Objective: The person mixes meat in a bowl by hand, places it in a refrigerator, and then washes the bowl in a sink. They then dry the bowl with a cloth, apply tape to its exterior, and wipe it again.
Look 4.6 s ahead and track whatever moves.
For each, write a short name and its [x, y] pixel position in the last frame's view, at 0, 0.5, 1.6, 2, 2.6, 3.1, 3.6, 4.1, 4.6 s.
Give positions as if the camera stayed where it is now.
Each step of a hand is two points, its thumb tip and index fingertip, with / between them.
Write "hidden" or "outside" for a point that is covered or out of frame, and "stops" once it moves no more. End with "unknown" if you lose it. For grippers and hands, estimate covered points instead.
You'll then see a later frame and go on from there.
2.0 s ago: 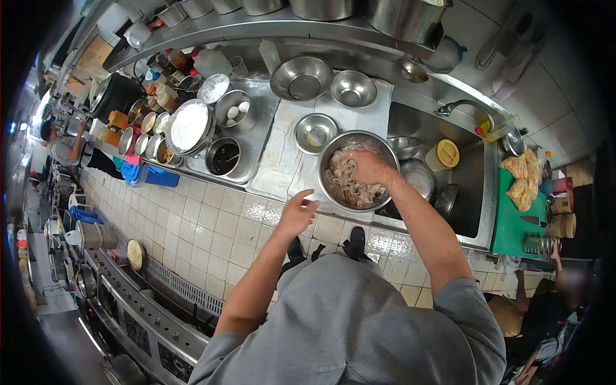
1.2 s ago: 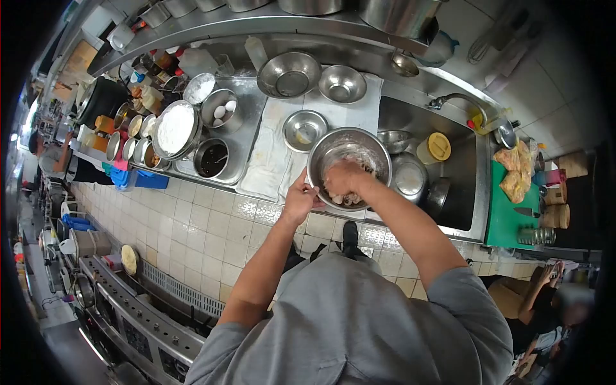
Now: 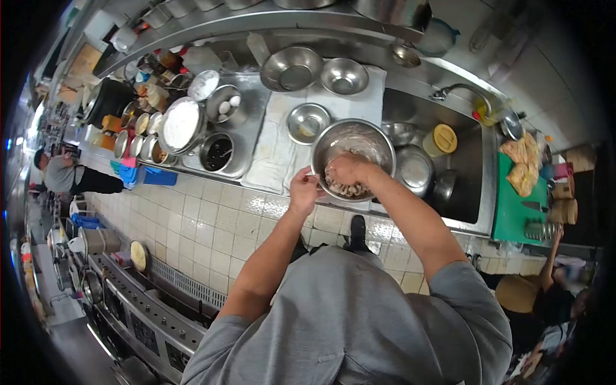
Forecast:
raw meat pieces: [348, 177] [350, 167] [354, 162] [351, 165] [352, 166] [361, 163] [354, 171] [348, 170] [344, 164]
left hand: [318, 175]/[313, 167] [319, 175]/[318, 167] [322, 174]/[319, 166] [321, 173]/[318, 166] [320, 173]/[317, 165] [322, 174]/[318, 168] [324, 172]/[323, 171] stops
right hand: [334, 175]/[334, 172] [358, 153]/[347, 137] [357, 160]/[358, 156] [351, 155]/[355, 148] [349, 138]/[352, 136] [359, 170]/[354, 163] [346, 152]/[356, 149] [349, 145]/[354, 154] [345, 141]/[342, 142]

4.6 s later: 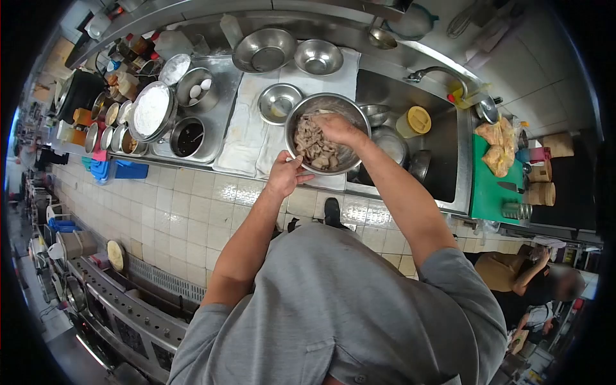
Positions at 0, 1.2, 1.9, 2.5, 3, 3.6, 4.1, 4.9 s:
raw meat pieces: [318, 142] [323, 142] [327, 142] [326, 141] [328, 141] [327, 140] [325, 141] [331, 144]
right hand: [319, 119]/[315, 121] [335, 152]/[329, 151] [343, 151]/[332, 144] [329, 129]/[319, 114] [319, 115]/[320, 109] [338, 156]/[330, 152] [321, 129]/[322, 128] [336, 140]/[332, 137]

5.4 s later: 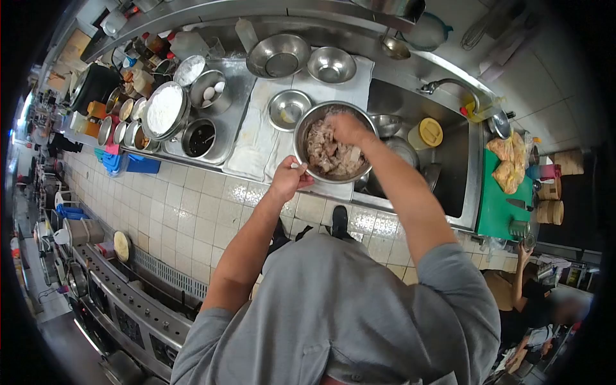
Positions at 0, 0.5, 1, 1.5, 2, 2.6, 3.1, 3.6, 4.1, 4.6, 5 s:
right hand: [335, 131]/[329, 125] [346, 157]/[332, 133] [332, 126]/[328, 116] [331, 129]/[323, 117] [327, 125]/[316, 116] [336, 142]/[333, 138] [348, 143]/[342, 139] [336, 144]/[338, 145] [326, 151]/[330, 148] [333, 133]/[339, 131] [316, 161]/[316, 157]

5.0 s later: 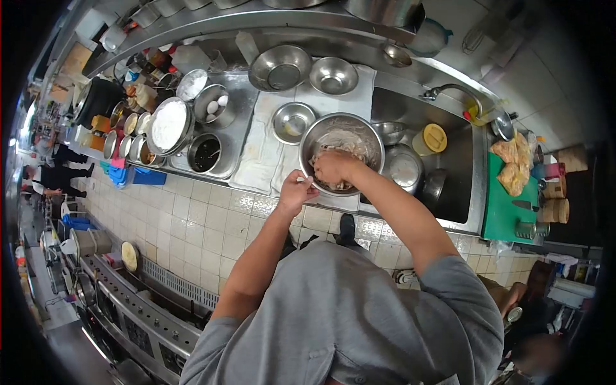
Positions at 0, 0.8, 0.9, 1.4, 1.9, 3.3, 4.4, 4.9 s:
raw meat pieces: [338, 162] [341, 166] [347, 166] [350, 168] [341, 163] stops
right hand: [321, 174]/[322, 170] [323, 174]/[323, 168] [341, 189]/[332, 179] [343, 163]/[333, 147] [348, 145]/[344, 137] [345, 150]/[336, 135] [348, 159]/[346, 157] [351, 150]/[345, 136]

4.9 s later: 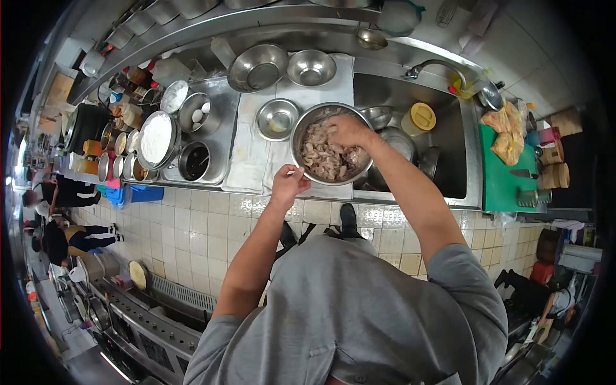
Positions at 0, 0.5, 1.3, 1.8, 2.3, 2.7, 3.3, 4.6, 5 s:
right hand: [337, 138]/[329, 125] [336, 142]/[334, 125] [326, 139]/[326, 136] [319, 148]/[314, 140] [327, 127]/[321, 120] [340, 167]/[329, 164] [332, 129]/[321, 121] [340, 117]/[338, 116] [325, 158]/[325, 155]

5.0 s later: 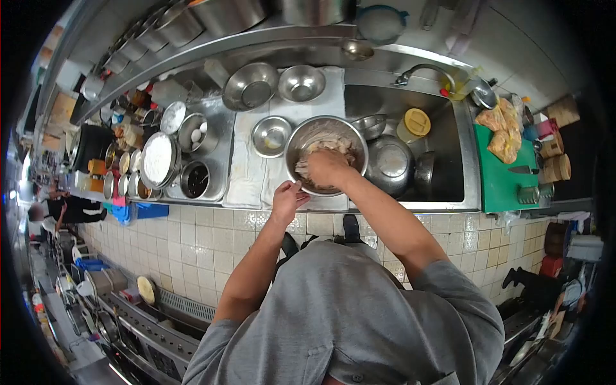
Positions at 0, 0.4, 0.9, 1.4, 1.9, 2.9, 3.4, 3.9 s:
steel mixing bowl: [326, 156] [349, 159] [399, 200] [383, 196] [340, 259] [304, 292] [307, 301] [307, 306]
raw meat pieces: [323, 160] [345, 167] [397, 208] [385, 202] [345, 256] [312, 288] [313, 297] [312, 303]
left hand: [301, 182]/[300, 187] [328, 185]/[325, 179] [375, 224]/[377, 213] [369, 232]/[369, 220] [358, 294]/[349, 286] [333, 319]/[323, 310] [337, 323]/[323, 312] [341, 328]/[325, 318]
right hand: [316, 172]/[317, 170] [377, 145]/[372, 139] [452, 199]/[451, 192] [445, 153]/[447, 150] [395, 80]/[396, 88] [419, 120]/[414, 119] [419, 121]/[418, 122] [407, 120]/[408, 118]

